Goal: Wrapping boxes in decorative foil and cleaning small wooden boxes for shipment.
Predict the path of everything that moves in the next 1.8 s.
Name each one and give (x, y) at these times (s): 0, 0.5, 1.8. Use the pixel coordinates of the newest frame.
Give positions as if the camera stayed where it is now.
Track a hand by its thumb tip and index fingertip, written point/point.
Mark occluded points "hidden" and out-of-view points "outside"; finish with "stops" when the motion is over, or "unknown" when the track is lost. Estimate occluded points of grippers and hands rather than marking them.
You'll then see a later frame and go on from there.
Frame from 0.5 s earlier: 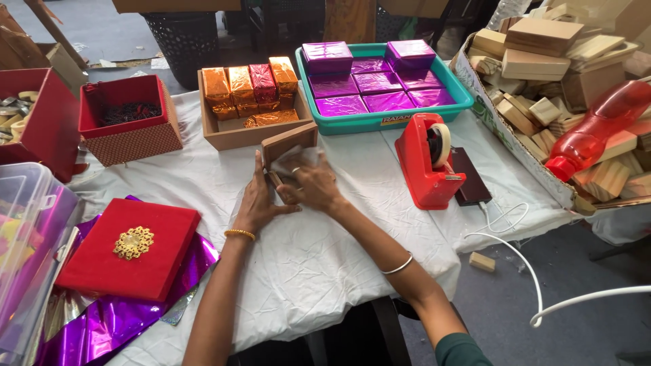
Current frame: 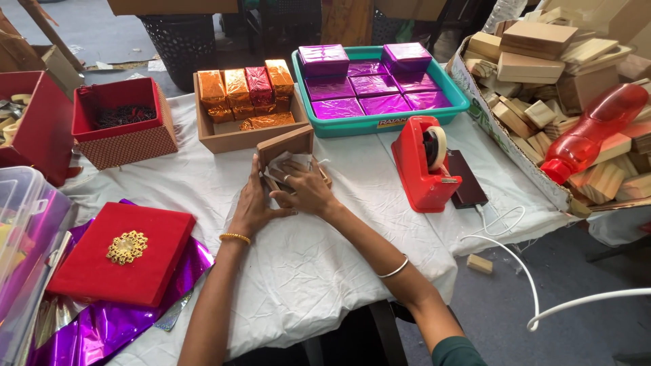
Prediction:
right hand: (274, 191)/(274, 170) (276, 187)/(276, 167) (285, 177)/(286, 161)

